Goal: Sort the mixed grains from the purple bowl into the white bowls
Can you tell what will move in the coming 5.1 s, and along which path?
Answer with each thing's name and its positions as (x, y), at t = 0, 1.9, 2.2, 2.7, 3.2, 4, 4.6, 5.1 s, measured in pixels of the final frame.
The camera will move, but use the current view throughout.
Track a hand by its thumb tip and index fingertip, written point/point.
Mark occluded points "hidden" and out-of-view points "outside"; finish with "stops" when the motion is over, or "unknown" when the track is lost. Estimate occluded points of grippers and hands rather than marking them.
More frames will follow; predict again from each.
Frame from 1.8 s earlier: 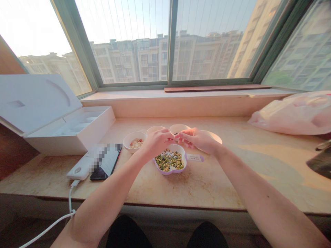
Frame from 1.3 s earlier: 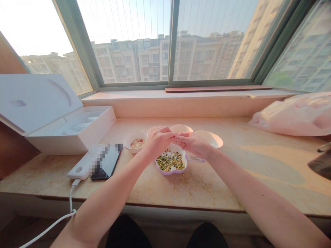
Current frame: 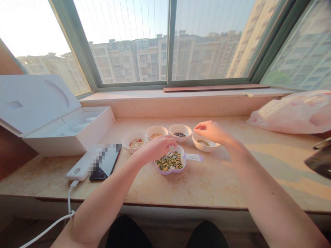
pinch of green beans: hidden (167, 156) (174, 140) (172, 135) (172, 136) (177, 134) (189, 127) hidden
left hand: (165, 147)/(174, 150) (164, 155)/(166, 161) (171, 142)/(172, 145) (173, 135)/(172, 137) (172, 137)/(172, 136) (169, 168)/(171, 161) (165, 157)/(169, 161) (165, 152)/(174, 156)
right hand: (194, 132)/(194, 134) (182, 132)/(180, 131) (182, 130)/(179, 131) (173, 135)/(174, 144) (172, 136)/(174, 142) (177, 134)/(177, 135) (189, 127)/(188, 128) (185, 131)/(183, 129)

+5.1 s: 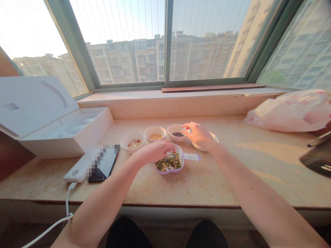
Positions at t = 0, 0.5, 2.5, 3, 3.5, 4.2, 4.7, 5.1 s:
pinch of yellow grains: hidden hidden hidden (170, 155) (172, 151) (155, 135) hidden hidden
left hand: (163, 152)/(172, 156) (170, 146)/(181, 145) (165, 161)/(168, 157) (163, 155)/(169, 159) (165, 154)/(170, 156) (154, 135)/(153, 141) stops
right hand: (183, 131)/(181, 129) (180, 131)/(178, 129) (204, 142)/(204, 144) (200, 141)/(198, 141) (197, 139)/(195, 139) (160, 165)/(156, 164) unknown

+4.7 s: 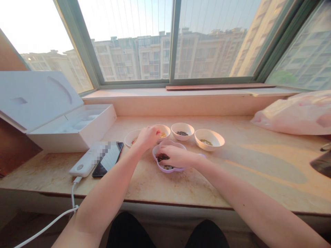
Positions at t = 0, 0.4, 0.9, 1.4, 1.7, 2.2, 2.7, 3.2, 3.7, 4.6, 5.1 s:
pinch of green beans: hidden (160, 160) (173, 138) (200, 134) hidden hidden hidden hidden hidden hidden hidden
pinch of yellow grains: hidden hidden hidden hidden hidden (174, 151) (160, 132) hidden hidden hidden hidden
pinch of green beans: hidden hidden hidden hidden hidden hidden hidden hidden (161, 159) (183, 133) hidden
left hand: (157, 134)/(157, 140) (157, 134)/(158, 140) (161, 133)/(163, 134) (165, 154)/(171, 158) (164, 154)/(171, 159) (168, 150)/(172, 156) (157, 133)/(160, 135) (157, 135)/(159, 137) (159, 135)/(160, 138) (166, 141)/(170, 146) (169, 156)/(170, 163)

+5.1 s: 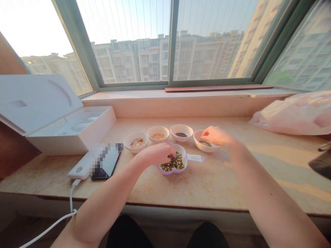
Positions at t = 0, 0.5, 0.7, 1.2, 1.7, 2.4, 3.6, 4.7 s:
pinch of yellow grains: hidden hidden (175, 156) (176, 149) (159, 131) hidden hidden hidden
pinch of green beans: hidden hidden hidden hidden hidden (163, 159) (198, 130) hidden
left hand: (169, 157)/(169, 164) (169, 157)/(174, 162) (170, 156)/(175, 161) (171, 149)/(175, 153) (156, 133)/(160, 136) (157, 135)/(160, 136) (168, 156)/(172, 160) (165, 157)/(173, 160)

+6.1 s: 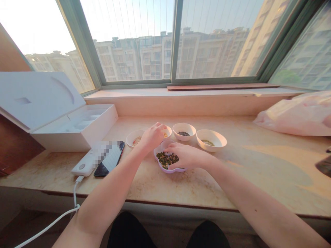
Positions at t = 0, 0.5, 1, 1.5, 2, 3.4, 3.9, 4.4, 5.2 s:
pinch of green beans: hidden hidden (163, 158) (165, 152) (201, 129) hidden hidden hidden hidden
pinch of yellow grains: hidden hidden hidden hidden hidden hidden (173, 165) (173, 141) (163, 134)
left hand: (160, 133)/(166, 131) (163, 135)/(169, 132) (164, 135)/(169, 134) (163, 134)/(169, 133) (177, 162)/(178, 156) (172, 163)/(174, 164) (172, 168)/(171, 170) (172, 143)/(172, 146) (162, 135)/(162, 140)
right hand: (169, 169)/(165, 158) (161, 165)/(161, 163) (166, 159)/(163, 163) (167, 152)/(165, 156) (202, 129)/(201, 133) (200, 136)/(200, 138) (201, 136)/(200, 138) (198, 131)/(197, 133) (180, 150)/(177, 154)

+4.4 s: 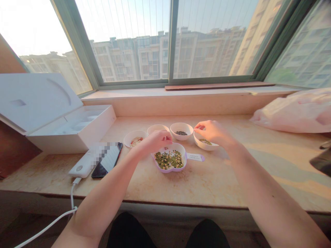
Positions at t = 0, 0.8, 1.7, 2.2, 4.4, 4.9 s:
pinch of yellow grains: (171, 141) (161, 134) hidden hidden hidden hidden
pinch of green beans: hidden (171, 147) (204, 130) hidden hidden hidden
left hand: (170, 142)/(170, 146) (159, 135)/(160, 139) (167, 148)/(169, 154) (166, 166)/(168, 163) (158, 136)/(162, 139) (160, 135)/(162, 139)
right hand: (195, 130)/(194, 132) (178, 149)/(175, 154) (206, 132)/(205, 132) (201, 132)/(199, 132) unknown

